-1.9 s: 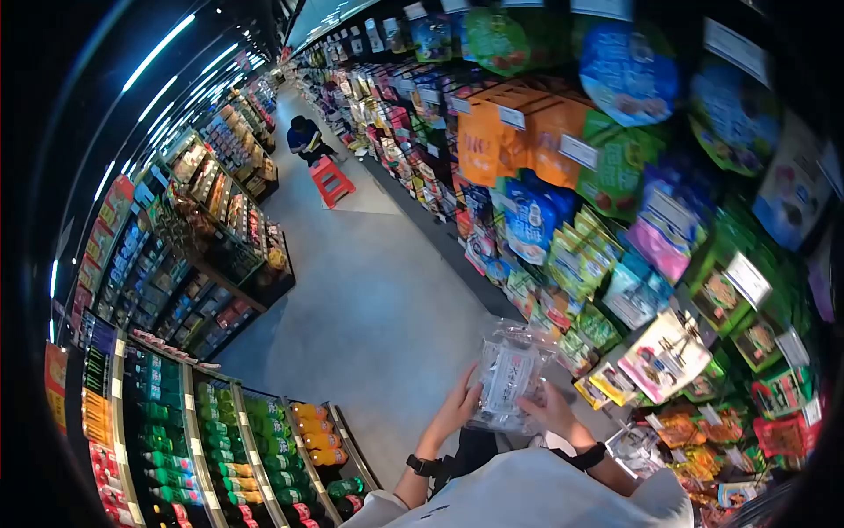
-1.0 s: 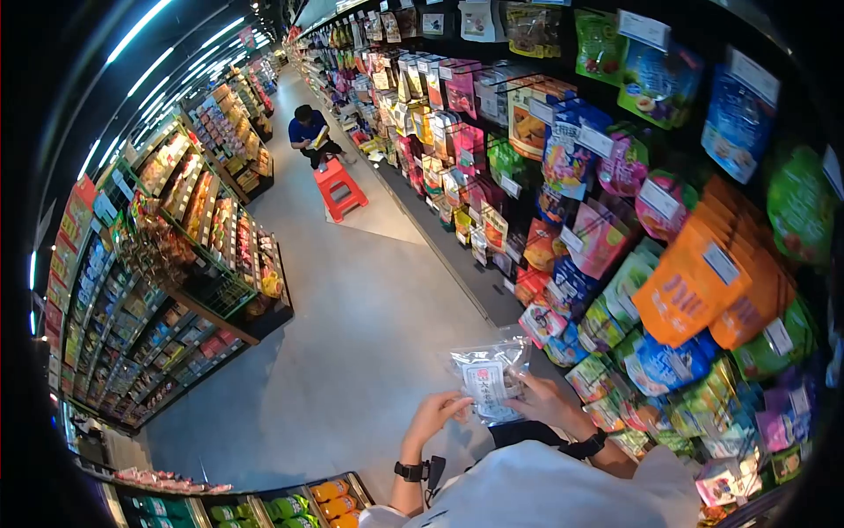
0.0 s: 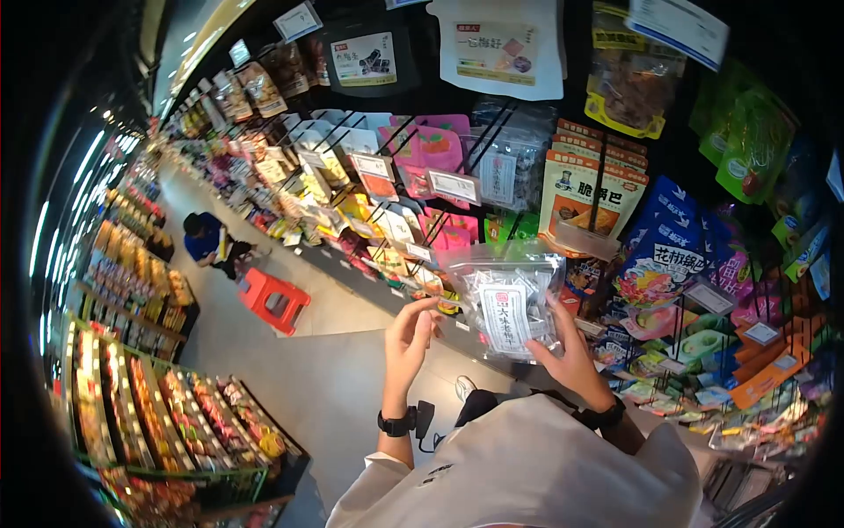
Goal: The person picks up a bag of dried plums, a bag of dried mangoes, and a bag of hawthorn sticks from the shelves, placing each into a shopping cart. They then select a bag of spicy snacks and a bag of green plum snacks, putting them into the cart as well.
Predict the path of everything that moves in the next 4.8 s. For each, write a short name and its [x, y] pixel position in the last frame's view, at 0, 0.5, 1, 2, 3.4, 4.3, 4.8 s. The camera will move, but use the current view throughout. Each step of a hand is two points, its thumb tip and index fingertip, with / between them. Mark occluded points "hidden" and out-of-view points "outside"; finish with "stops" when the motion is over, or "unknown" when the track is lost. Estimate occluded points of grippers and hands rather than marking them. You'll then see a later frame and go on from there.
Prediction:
clear bag of dried plums with white label: [508, 306] [457, 230] [457, 201] [474, 178] [543, 267] hidden hidden
left hand: [429, 314]/[435, 298] [425, 266]/[420, 240] [450, 275]/[430, 238] [454, 236]/[440, 215] [591, 393]/[593, 384] unknown
right hand: [529, 346]/[545, 295] [498, 296]/[514, 253] [484, 281]/[503, 238] [504, 275]/[533, 230] outside unknown

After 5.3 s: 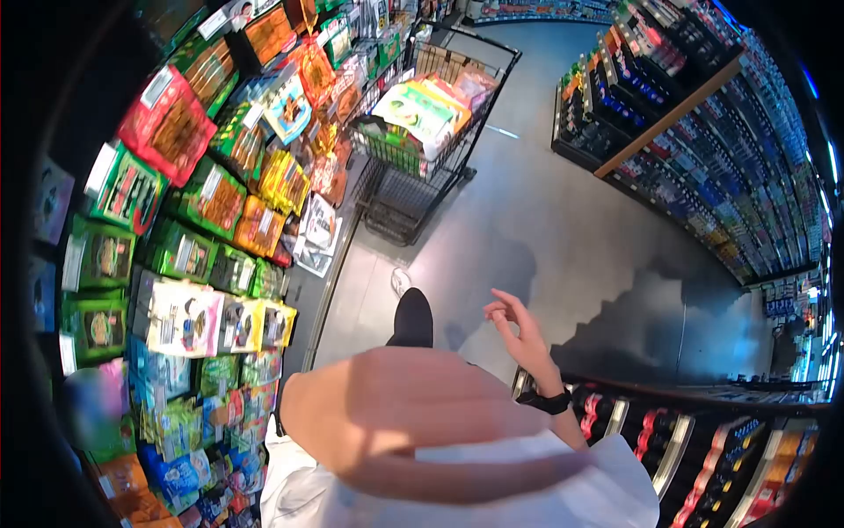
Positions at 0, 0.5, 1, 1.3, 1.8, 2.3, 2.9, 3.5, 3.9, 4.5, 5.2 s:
green plum snack pouch: hidden hidden hidden hidden hidden hidden [436, 56] [436, 34] [420, 53] [454, 324] [401, 481]
left hand: [509, 457]/[558, 458] [314, 92]/[318, 89] [318, 107]/[316, 111] [363, 104]/[358, 115] [395, 107]/[388, 121] [387, 147]/[379, 154] [394, 180]/[385, 184] [413, 120]/[404, 127] [434, 126]/[418, 132] [480, 320]/[461, 323] [425, 464]/[408, 480]
right hand: [497, 315]/[494, 294] [470, 123]/[466, 122] [447, 81]/[445, 76] [439, 86]/[440, 84] [434, 93]/[435, 95] [441, 65]/[440, 64] [444, 44]/[443, 43] [437, 20]/[434, 19] [420, 40]/[414, 40] [470, 266]/[446, 281] [412, 446]/[395, 450]

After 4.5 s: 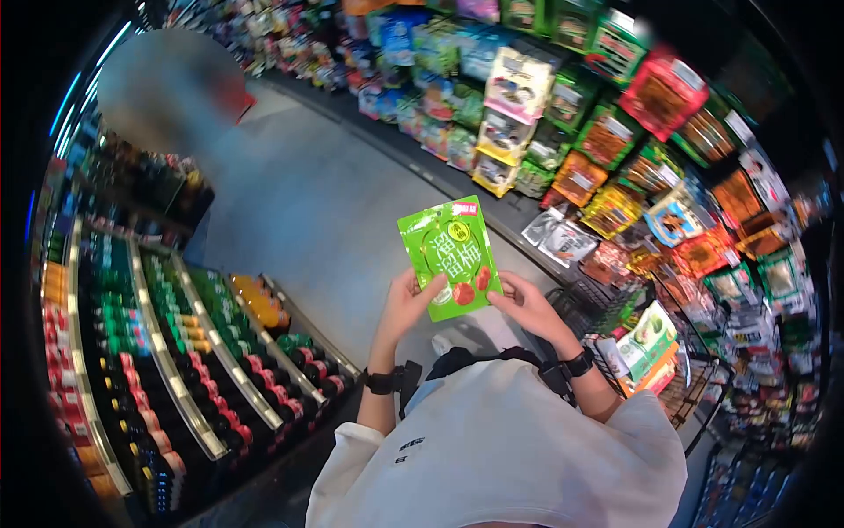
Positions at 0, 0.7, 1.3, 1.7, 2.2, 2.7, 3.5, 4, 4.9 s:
green plum snack pouch: [450, 259] [337, 166] [333, 82] [278, 74] [254, 63] [271, 20] outside outside outside
left hand: [444, 279]/[447, 266] [344, 197]/[337, 181] [332, 96]/[331, 96] [275, 83]/[278, 84] [256, 71]/[249, 73] [275, 33]/[263, 27] outside outside outside
right hand: [493, 294]/[487, 273] [365, 192]/[367, 182] [344, 95]/[344, 95] [288, 80]/[291, 81] [269, 64]/[273, 66] [280, 30]/[278, 28] [322, 13]/[325, 13] stops

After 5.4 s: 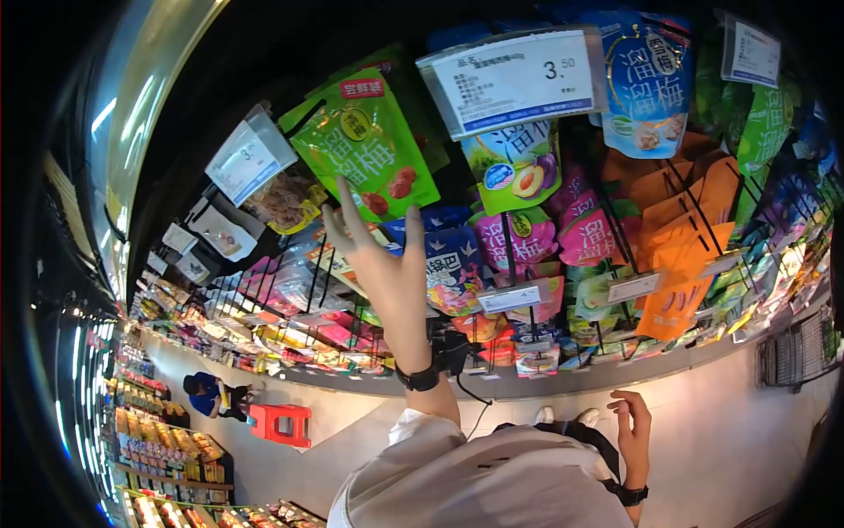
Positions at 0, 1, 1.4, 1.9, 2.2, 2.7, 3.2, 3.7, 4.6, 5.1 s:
right hand: [623, 403]/[616, 397] [776, 479]/[775, 473] unknown

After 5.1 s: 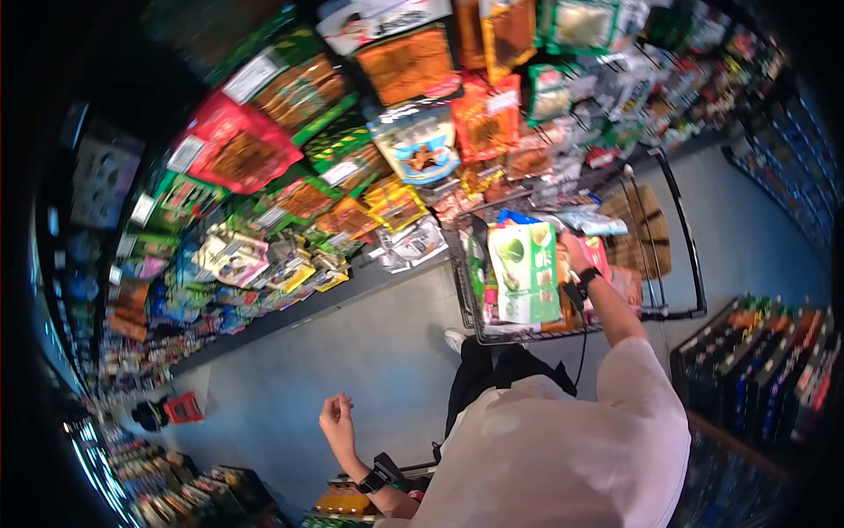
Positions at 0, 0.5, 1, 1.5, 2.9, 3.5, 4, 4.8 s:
white dried mango pouch: hidden [580, 224] [523, 346] [524, 414] [243, 452] [182, 414] [159, 419] [133, 391]
left hand: [342, 396]/[344, 394] [339, 346]/[342, 345] [448, 353]/[451, 327] [513, 414]/[513, 407] [245, 462]/[250, 458] [183, 425]/[188, 422] [160, 429]/[163, 426] [135, 389]/[132, 393]
right hand: [556, 232]/[555, 233] [601, 237]/[611, 230] [570, 344]/[567, 328] [547, 400]/[542, 390] [253, 458]/[254, 452] [189, 417]/[190, 413] [164, 422]/[166, 419] [138, 393]/[139, 391]

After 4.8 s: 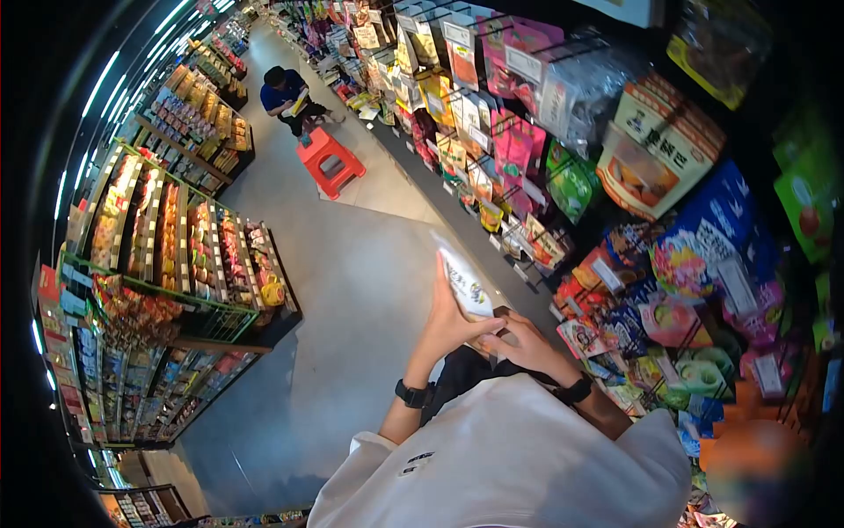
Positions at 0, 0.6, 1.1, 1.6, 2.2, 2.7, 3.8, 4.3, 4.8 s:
white dried mango pouch: [467, 286] [441, 138] [447, 132] [448, 119] [455, 116] [464, 120] hidden hidden hidden
left hand: [501, 323]/[438, 256] [457, 155]/[429, 129] [458, 148]/[439, 120] [457, 137]/[439, 113] [462, 136]/[446, 117] [477, 141]/[456, 116] [625, 475]/[628, 472] outside unknown
right hand: [490, 338]/[486, 323] [483, 250]/[490, 242] [468, 248]/[474, 244] [455, 241]/[461, 237] [450, 240]/[456, 236] [457, 273]/[464, 270] outside outside outside

